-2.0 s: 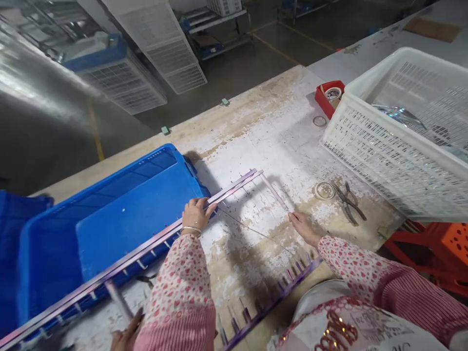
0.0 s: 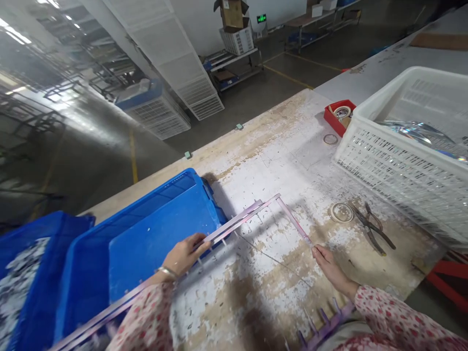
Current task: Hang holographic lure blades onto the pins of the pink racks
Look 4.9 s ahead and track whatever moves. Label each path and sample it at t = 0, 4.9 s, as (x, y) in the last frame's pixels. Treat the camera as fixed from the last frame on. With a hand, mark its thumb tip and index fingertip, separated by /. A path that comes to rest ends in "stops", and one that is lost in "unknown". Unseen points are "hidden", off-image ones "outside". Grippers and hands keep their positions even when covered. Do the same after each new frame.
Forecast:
right hand: (312, 248)/(316, 259) (429, 131)/(430, 134)

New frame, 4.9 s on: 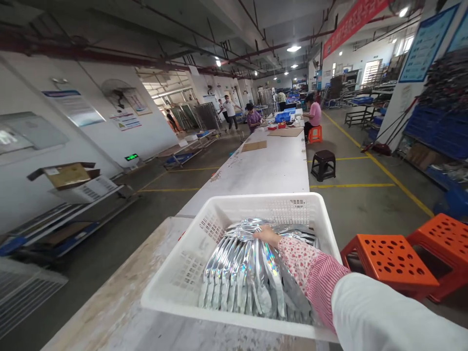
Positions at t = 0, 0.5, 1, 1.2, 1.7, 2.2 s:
bunch of holographic lure blades: (252, 231) (226, 258) hidden hidden hidden hidden
right hand: (254, 236)/(256, 237) (218, 227)/(226, 225) unknown

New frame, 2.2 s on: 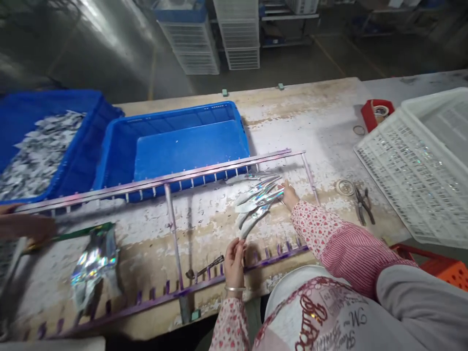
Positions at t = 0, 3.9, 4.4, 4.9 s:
right hand: (283, 175)/(278, 183) (297, 167)/(297, 159) unknown

